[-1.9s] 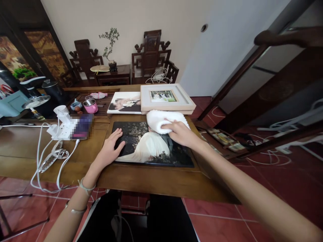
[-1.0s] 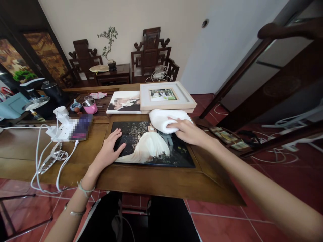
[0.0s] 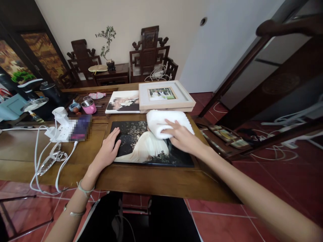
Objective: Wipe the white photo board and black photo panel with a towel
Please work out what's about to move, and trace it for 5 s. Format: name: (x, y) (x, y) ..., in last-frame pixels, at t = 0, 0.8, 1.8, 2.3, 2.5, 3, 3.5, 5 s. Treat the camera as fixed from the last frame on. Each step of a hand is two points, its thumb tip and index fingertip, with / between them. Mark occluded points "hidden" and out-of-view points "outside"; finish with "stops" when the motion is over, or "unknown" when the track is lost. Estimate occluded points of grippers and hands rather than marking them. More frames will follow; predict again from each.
white fluffy towel: (168, 124) (164, 120) (156, 129) (152, 139) (146, 121) (154, 171) (140, 119) (152, 134)
right hand: (177, 138)/(159, 136) (169, 132)/(153, 128) (160, 143)/(142, 140) (157, 155)/(138, 152) (145, 133)/(131, 128) (144, 193)/(140, 196) (138, 130)/(126, 127) (159, 149)/(140, 146)

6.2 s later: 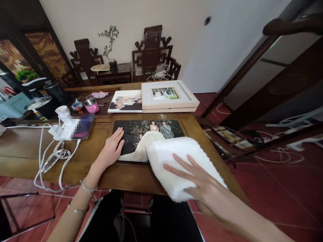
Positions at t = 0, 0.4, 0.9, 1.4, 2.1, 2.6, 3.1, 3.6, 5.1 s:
white fluffy towel: (183, 165) (170, 120) (189, 169) (168, 121) (172, 148) (164, 135) (159, 143) (156, 137) (150, 132)
right hand: (195, 187)/(182, 195) (181, 131)/(164, 131) (200, 191)/(188, 199) (177, 133)/(159, 132) (182, 166)/(161, 166) (170, 151)/(150, 148) (166, 161)/(145, 159) (157, 155)/(141, 152) (152, 148)/(135, 143)

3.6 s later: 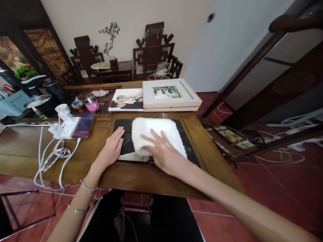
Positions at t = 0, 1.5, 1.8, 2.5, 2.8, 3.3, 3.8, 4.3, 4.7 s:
white fluffy towel: (157, 136) (152, 132) (140, 136) (148, 124) (128, 119) (167, 118) (181, 157) (172, 119) (189, 170)
left hand: (123, 139)/(127, 131) (123, 138)/(125, 128) (117, 134)/(117, 121) (125, 139)/(127, 130) (125, 138)/(128, 132) (125, 139)/(127, 131) stops
right hand: (158, 155)/(142, 151) (153, 148)/(136, 142) (139, 151)/(125, 149) (150, 137)/(134, 134) (125, 127)/(117, 130) (177, 129)/(160, 129) (197, 180)/(176, 184) (182, 132)/(165, 131) (201, 192)/(194, 203)

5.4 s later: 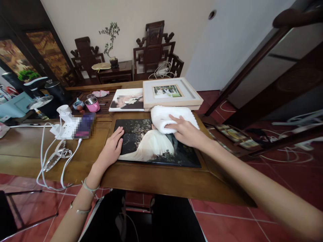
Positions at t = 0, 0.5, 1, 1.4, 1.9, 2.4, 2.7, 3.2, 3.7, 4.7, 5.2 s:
white fluffy towel: (173, 119) (178, 158) (163, 124) (170, 166) (154, 122) (155, 154) (146, 119) (155, 170) (146, 131) (131, 119) (171, 121)
left hand: (123, 139)/(126, 131) (123, 138)/(126, 131) (123, 139)/(126, 130) (123, 140)/(127, 130) (123, 139)/(127, 130) (123, 139)/(127, 131) (123, 139)/(127, 131) (123, 139)/(127, 131) (120, 135)/(123, 125) (128, 144)/(130, 136) (128, 141)/(129, 134)
right hand: (180, 133)/(163, 130) (189, 180)/(168, 181) (167, 139)/(150, 136) (179, 189)/(159, 191) (155, 136)/(139, 131) (158, 174)/(143, 173) (146, 129)/(132, 126) (156, 192)/(142, 192) (139, 144)/(129, 140) (127, 128)/(116, 129) (181, 135)/(162, 133)

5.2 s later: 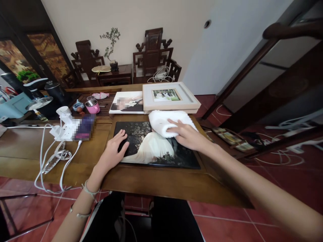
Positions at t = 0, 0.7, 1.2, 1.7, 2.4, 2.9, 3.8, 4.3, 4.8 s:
white fluffy towel: (171, 124) (175, 129) (180, 140) (180, 145) (186, 168) (162, 126) (157, 137) (153, 150) (149, 132)
right hand: (180, 137)/(162, 135) (188, 145)/(167, 144) (194, 160)/(173, 160) (193, 165)/(171, 164) (193, 189)/(181, 195) (166, 139)/(149, 135) (161, 153)/(143, 150) (151, 169)/(137, 167) (148, 145)/(133, 140)

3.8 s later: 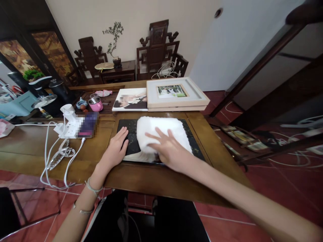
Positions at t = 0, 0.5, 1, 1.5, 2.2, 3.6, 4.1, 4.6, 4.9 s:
white fluffy towel: (161, 135) (157, 148) (152, 130) (154, 150) (143, 141) (190, 134) (129, 140) (170, 101) hidden
black wedding photo panel: (157, 143) (157, 143) (157, 143) (157, 143) (157, 143) (160, 141) (159, 143) (156, 120) (210, 104)
left hand: (128, 140)/(130, 131) (128, 140)/(131, 131) (126, 140)/(131, 131) (126, 140)/(130, 130) (118, 133)/(121, 121) (120, 132)/(120, 124) (74, 119)/(93, 117) (106, 130)/(119, 124) (132, 140)/(139, 140)
right hand: (166, 151)/(146, 148) (155, 168)/(140, 166) (151, 143)/(136, 138) (146, 169)/(137, 167) (138, 159)/(129, 159) (193, 151)/(171, 144) (118, 174)/(109, 159) (157, 134)/(155, 139) (269, 95)/(319, 70)

